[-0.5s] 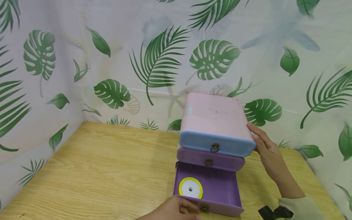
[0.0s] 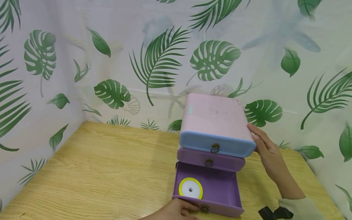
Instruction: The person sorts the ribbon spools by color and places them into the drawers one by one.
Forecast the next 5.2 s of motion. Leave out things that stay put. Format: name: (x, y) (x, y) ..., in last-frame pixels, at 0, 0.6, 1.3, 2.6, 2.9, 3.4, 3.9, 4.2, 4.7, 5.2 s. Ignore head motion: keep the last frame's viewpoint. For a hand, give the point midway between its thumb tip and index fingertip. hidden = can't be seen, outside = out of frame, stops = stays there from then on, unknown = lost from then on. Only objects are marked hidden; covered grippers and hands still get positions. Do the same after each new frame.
purple drawer with ring pull and yellow spool: (208, 193) (208, 193) (208, 193) (207, 183) (207, 179) (207, 175) stops
left hand: (203, 206) (205, 207) (209, 208) (209, 190) (210, 184) (210, 177) (210, 175) (210, 174) (209, 174) (206, 176)

